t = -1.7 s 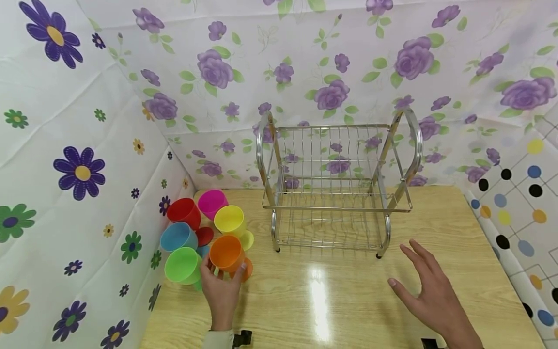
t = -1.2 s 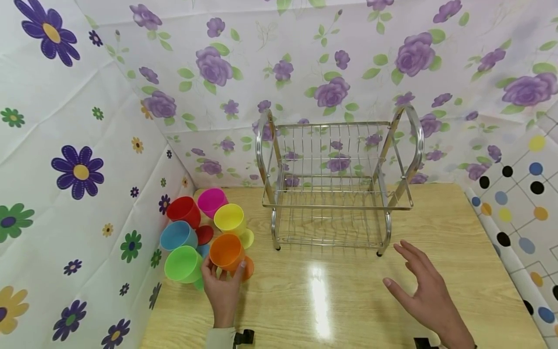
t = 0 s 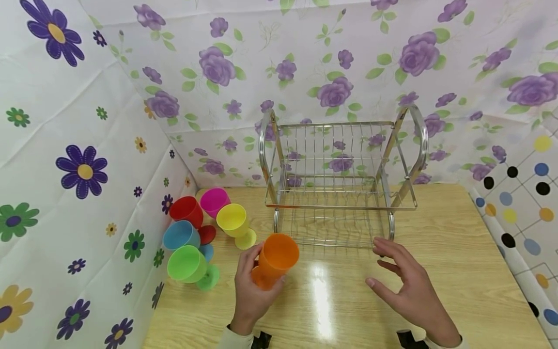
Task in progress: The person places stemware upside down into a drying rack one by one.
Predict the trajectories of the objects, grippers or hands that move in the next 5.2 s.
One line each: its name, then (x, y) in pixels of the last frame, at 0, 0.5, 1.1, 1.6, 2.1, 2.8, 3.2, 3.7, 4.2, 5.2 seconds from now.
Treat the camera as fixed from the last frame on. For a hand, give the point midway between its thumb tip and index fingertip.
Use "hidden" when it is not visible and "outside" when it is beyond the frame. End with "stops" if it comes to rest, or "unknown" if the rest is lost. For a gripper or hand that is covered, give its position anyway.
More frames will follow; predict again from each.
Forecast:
orange plastic goblet: (276, 260) (313, 263) (328, 267) (330, 255) (332, 245) (328, 250) (329, 239) (331, 204) (348, 168) (382, 157)
left hand: (272, 256) (310, 262) (331, 264) (326, 256) (308, 258) (317, 245) (317, 235) (321, 203) (337, 166) (378, 157)
right hand: (365, 258) (354, 263) (339, 267) (343, 257) (353, 249) (350, 255) (356, 249) (381, 229) (387, 219) (386, 221)

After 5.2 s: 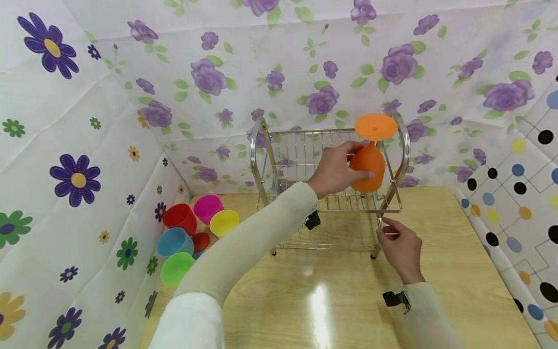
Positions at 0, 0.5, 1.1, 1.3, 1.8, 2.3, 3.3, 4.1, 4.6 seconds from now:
green plastic goblet: (177, 269) (177, 269) (177, 269) (177, 269) (177, 269) (177, 269) (177, 269) (184, 274) (189, 272)
left hand: (363, 161) (365, 162) (339, 164) (321, 178) (259, 213) (217, 238) (164, 274) (182, 274) (187, 274)

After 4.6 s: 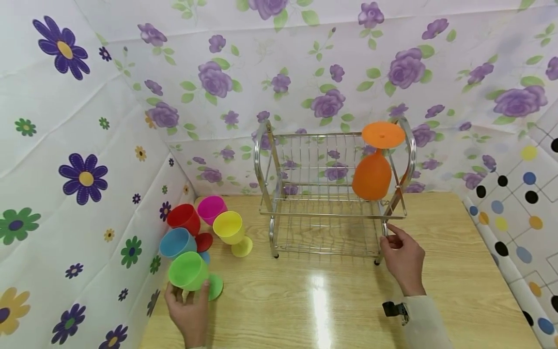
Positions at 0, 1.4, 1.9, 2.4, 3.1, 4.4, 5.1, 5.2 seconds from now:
green plastic goblet: (191, 273) (234, 257) (264, 261) (296, 266) (318, 274) (308, 258) (306, 254) (305, 250)
left hand: (190, 274) (234, 256) (261, 258) (291, 264) (315, 272) (291, 259) (296, 250) (294, 247)
right hand: (378, 228) (362, 245) (343, 256) (333, 264) (324, 271) (334, 256) (335, 256) (339, 255)

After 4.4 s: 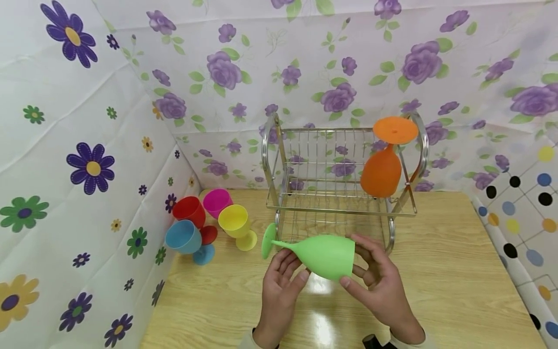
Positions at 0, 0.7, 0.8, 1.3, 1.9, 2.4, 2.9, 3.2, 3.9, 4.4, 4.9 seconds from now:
green plastic goblet: (317, 255) (315, 251) (314, 247) (308, 226) (305, 179) (325, 159) (339, 158) stops
left hand: (298, 255) (303, 247) (301, 243) (296, 223) (295, 178) (316, 154) (334, 155) (335, 157) (335, 156) (311, 160) (261, 196)
right hand: (342, 254) (343, 254) (347, 252) (363, 241) (380, 231) (384, 230) stops

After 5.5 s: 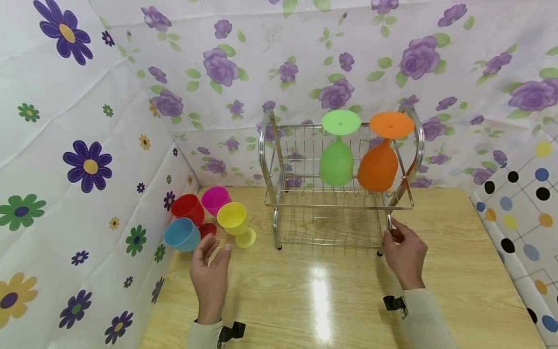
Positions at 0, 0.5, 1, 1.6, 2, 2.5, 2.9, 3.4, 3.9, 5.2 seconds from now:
blue plastic goblet: (184, 236) (184, 236) (184, 236) (185, 237) (186, 239) (186, 246) (185, 246) (209, 239) (243, 241) (317, 269)
left hand: (219, 237) (184, 248) (180, 245) (185, 238) (186, 241) (186, 246) (186, 249) (209, 244) (239, 243) (312, 269)
right hand: (384, 222) (383, 222) (383, 222) (383, 222) (383, 222) (383, 222) (383, 223) (383, 230) (372, 237) (329, 269)

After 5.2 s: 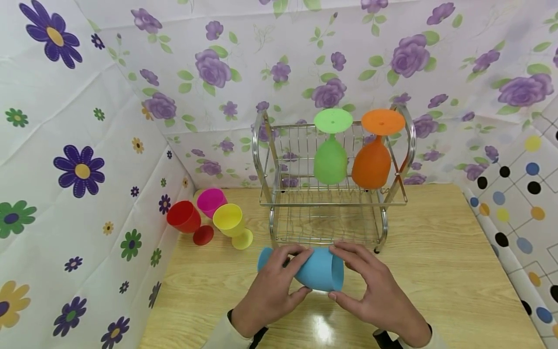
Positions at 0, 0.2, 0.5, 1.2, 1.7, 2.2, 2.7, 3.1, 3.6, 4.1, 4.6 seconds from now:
blue plastic goblet: (312, 268) (313, 267) (315, 257) (311, 255) (312, 260) (304, 254) (284, 224) (274, 190) (280, 160) (289, 159) (292, 161)
left hand: (309, 268) (309, 267) (302, 262) (293, 258) (298, 256) (292, 251) (271, 225) (265, 191) (271, 160) (280, 157) (286, 160)
right hand: (325, 268) (326, 267) (333, 260) (338, 257) (339, 259) (341, 257) (351, 250) (362, 236) (374, 229) (378, 221) (379, 222)

